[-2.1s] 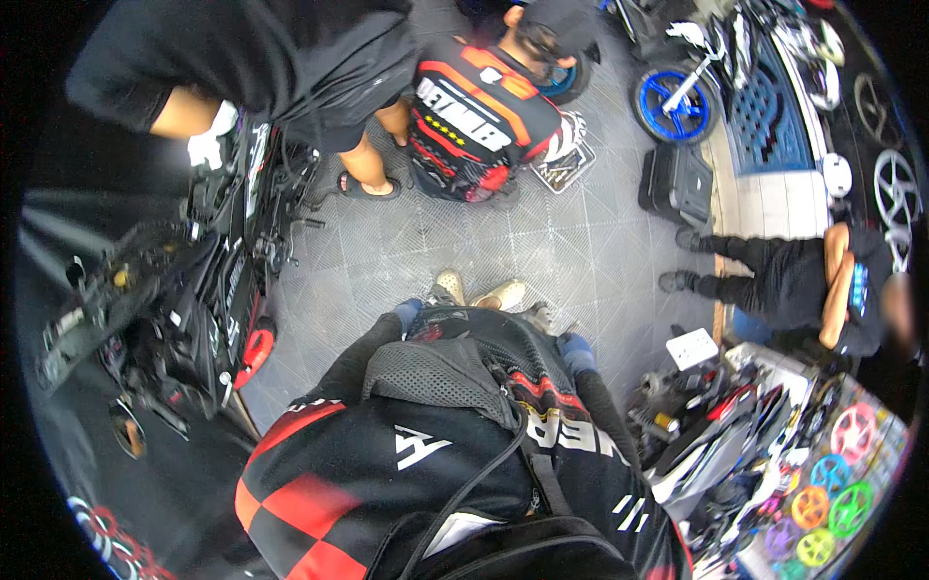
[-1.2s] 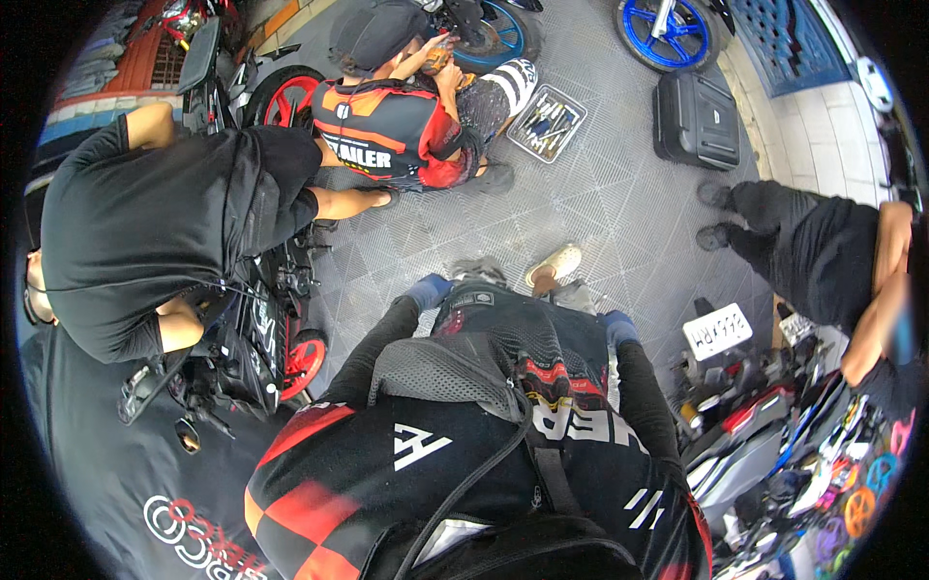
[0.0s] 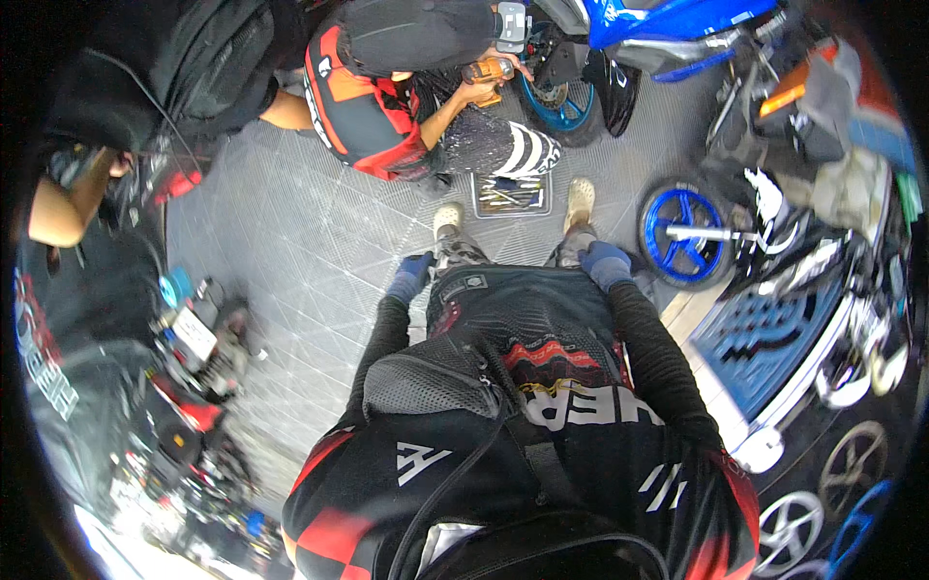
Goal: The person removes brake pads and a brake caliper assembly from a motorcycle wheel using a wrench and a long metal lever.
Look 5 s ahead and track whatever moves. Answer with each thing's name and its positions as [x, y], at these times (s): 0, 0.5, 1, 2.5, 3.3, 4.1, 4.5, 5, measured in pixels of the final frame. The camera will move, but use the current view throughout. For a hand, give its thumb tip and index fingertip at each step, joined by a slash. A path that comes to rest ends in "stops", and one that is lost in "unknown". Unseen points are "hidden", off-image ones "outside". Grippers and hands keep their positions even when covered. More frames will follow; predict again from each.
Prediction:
left hand: [435, 264]/[433, 265] [542, 229]/[539, 232] [546, 201]/[541, 203] [532, 178]/[526, 180] [558, 181]/[553, 176] stops
right hand: [580, 251]/[592, 253] [636, 227]/[648, 225] [571, 214]/[576, 208] [561, 154]/[574, 151] [573, 133]/[578, 133] [570, 139]/[574, 148] stops

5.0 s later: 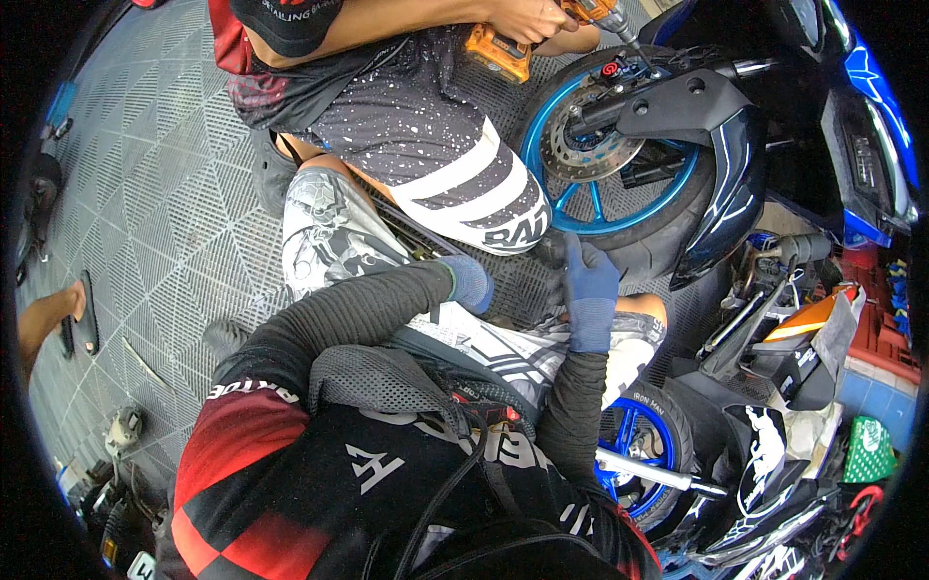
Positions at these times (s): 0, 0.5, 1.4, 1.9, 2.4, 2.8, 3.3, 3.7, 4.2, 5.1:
metal brake caliper assembly: [627, 70] [627, 70] [627, 70] [627, 70] [627, 70] [627, 70] [627, 70] [625, 65] [623, 61] [614, 8]
left hand: [477, 305]/[471, 298] [476, 308]/[473, 298] [474, 307]/[471, 298] [474, 307]/[470, 300] [475, 308]/[474, 299] [481, 306]/[477, 297] [593, 96]/[579, 93] [648, 82]/[640, 69] [632, 65]/[613, 74] [638, 11]/[611, 2]
right hand: [569, 237]/[558, 255] [566, 241]/[555, 259] [571, 246]/[569, 260] [570, 245]/[567, 257] [572, 244]/[572, 260] [571, 243]/[563, 263] [564, 243]/[559, 257] [571, 238]/[589, 223] [564, 243]/[564, 237] [551, 245]/[548, 241]

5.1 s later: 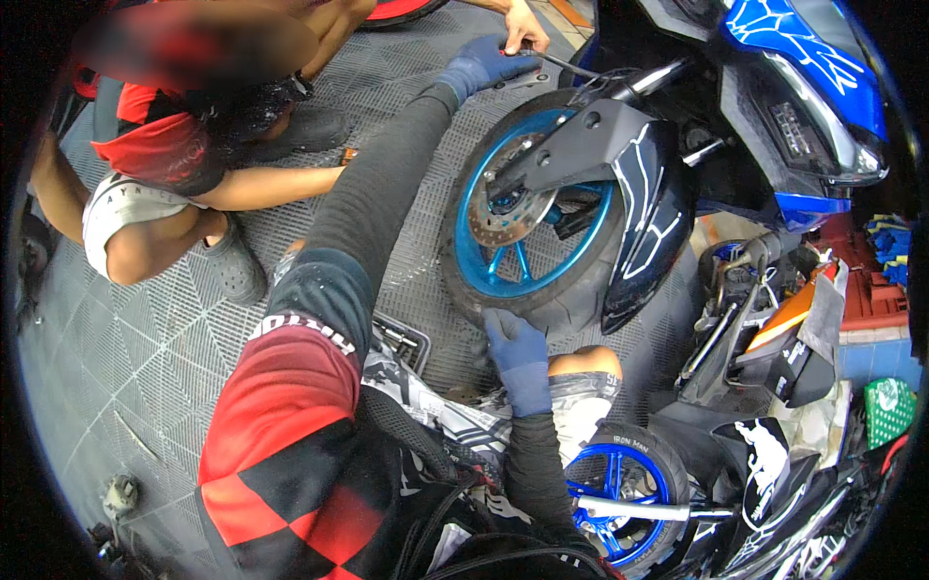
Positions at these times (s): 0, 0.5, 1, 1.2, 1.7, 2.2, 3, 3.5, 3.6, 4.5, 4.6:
metal brake caliper assembly: [520, 70] [531, 116] [525, 109] [533, 117] [521, 118] [529, 112] [540, 104] [537, 93] [556, 95] [488, 83] [477, 79]
left hand: [542, 67]/[521, 63] [560, 97]/[546, 130] [558, 60]/[543, 86] [547, 90]/[533, 92] [506, 103]/[531, 92] [496, 114]/[524, 101] [525, 108]/[563, 86] [503, 110]/[553, 76] [494, 90]/[538, 65] [476, 96]/[510, 78] [464, 93]/[496, 75]
right hand: [488, 317]/[487, 312] [472, 302]/[489, 277] [480, 139]/[501, 121] [491, 144]/[521, 124] [471, 138]/[509, 125] [418, 158]/[467, 124] [473, 144]/[503, 125] [500, 128]/[531, 113] [518, 119]/[568, 102] [443, 105]/[502, 84] [421, 108]/[489, 76]

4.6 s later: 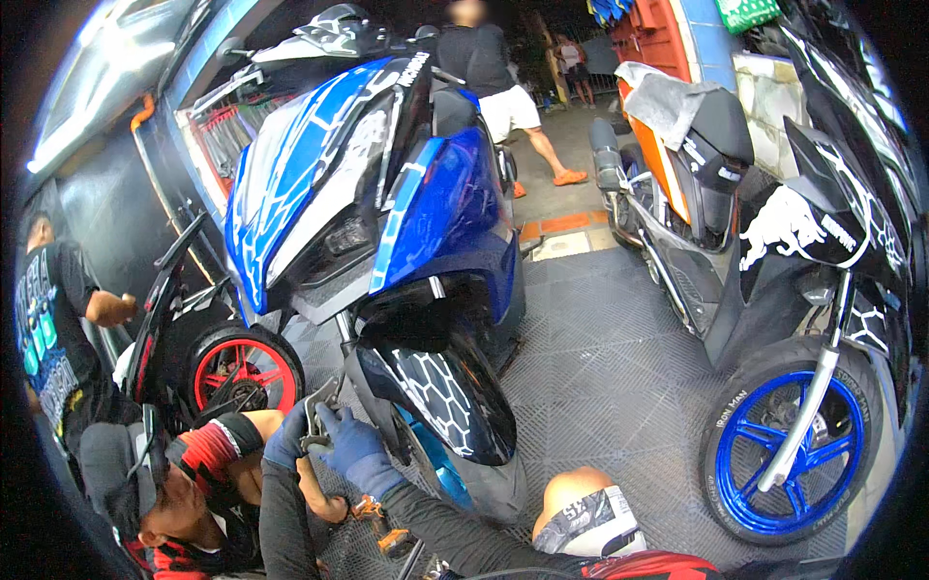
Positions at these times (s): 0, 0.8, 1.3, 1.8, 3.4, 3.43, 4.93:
metal brake caliper assembly: [319, 410] [340, 403] [348, 407] [357, 372] [357, 405] [362, 403] [353, 406]
left hand: [332, 419]/[333, 394] [342, 405]/[346, 382] [347, 388]/[351, 365] [347, 385]/[352, 363] [345, 394]/[356, 381] [350, 392]/[363, 380] [356, 396]/[366, 399]
right hand: [315, 450]/[322, 403] [332, 437]/[341, 398] [401, 353]/[315, 366] [350, 438]/[370, 425] [396, 503]/[403, 504] [405, 512]/[414, 511] [528, 562]/[531, 555]

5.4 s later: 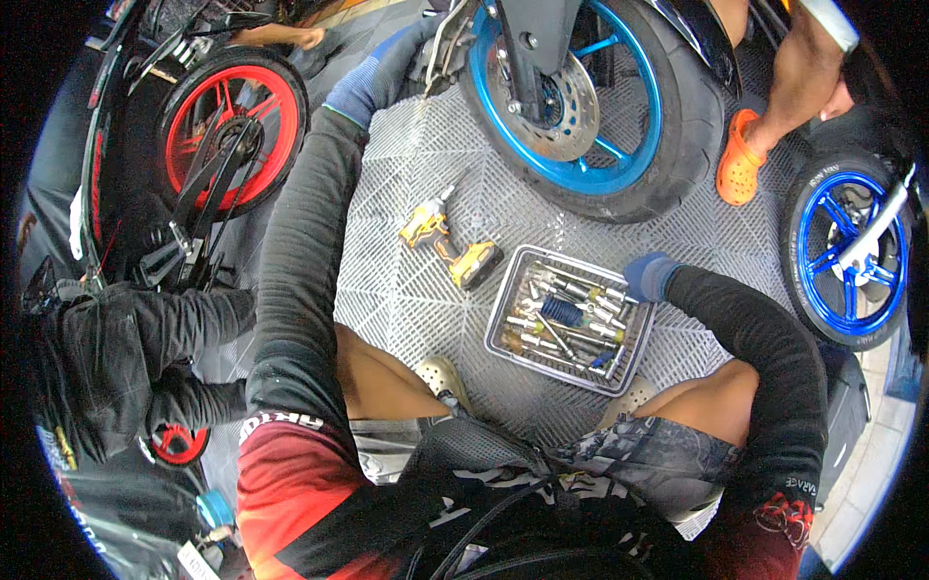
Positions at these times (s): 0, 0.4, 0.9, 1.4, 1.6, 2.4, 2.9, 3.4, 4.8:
metal brake caliper assembly: [450, 41] [446, 40] [411, 34] [400, 33] [409, 34] hidden hidden hidden hidden
plastic tray of sockets and tools: [569, 319] [549, 317] stops
left hand: [438, 21]/[464, 38] [433, 8]/[460, 16] [392, 21]/[438, 17] [369, 43]/[407, 33] [380, 47]/[412, 37] [412, 5]/[440, 15] [416, 2]/[429, 22] [416, 6]/[435, 26] [424, 3]/[448, 21]
right hand: [633, 291]/[634, 282] [579, 269]/[576, 252] [389, 135]/[398, 65] [354, 118]/[372, 61] [368, 116]/[377, 56] [556, 155]/[580, 152] [576, 99]/[582, 92] [584, 109]/[589, 96] [583, 96]/[587, 81]

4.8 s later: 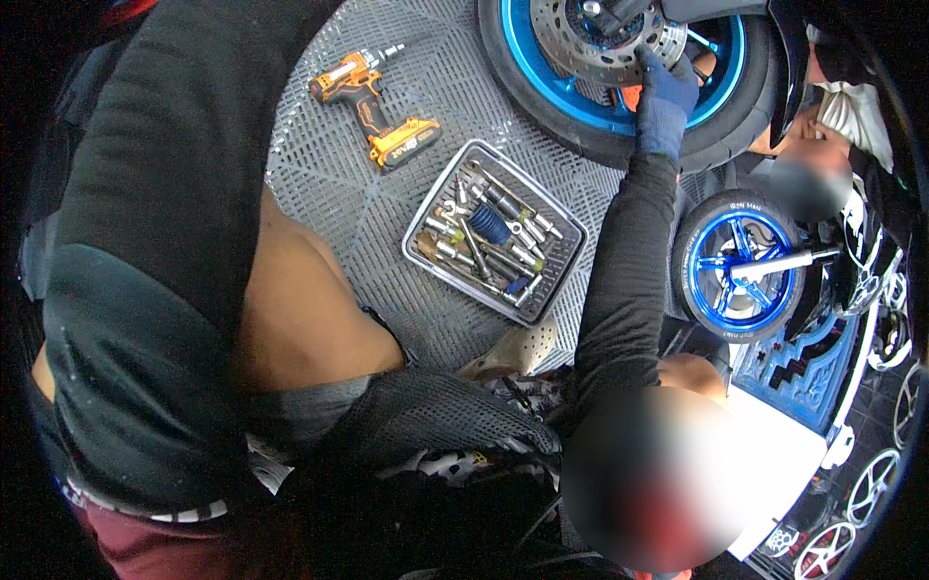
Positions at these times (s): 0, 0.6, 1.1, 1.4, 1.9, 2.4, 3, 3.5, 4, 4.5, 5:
long flat metal lever: hidden hidden hidden [313, 147] [313, 147] [313, 147] [334, 167] [323, 158] [475, 185] [776, 188] [720, 163]
right hand: [645, 51]/[651, 43] [647, 63]/[651, 59] [640, 68]/[646, 71] outside outside [512, 17]/[507, 15] [318, 174]/[308, 192] [312, 185]/[310, 202] [458, 236]/[439, 218] [657, 182]/[614, 114] [633, 139]/[587, 106]

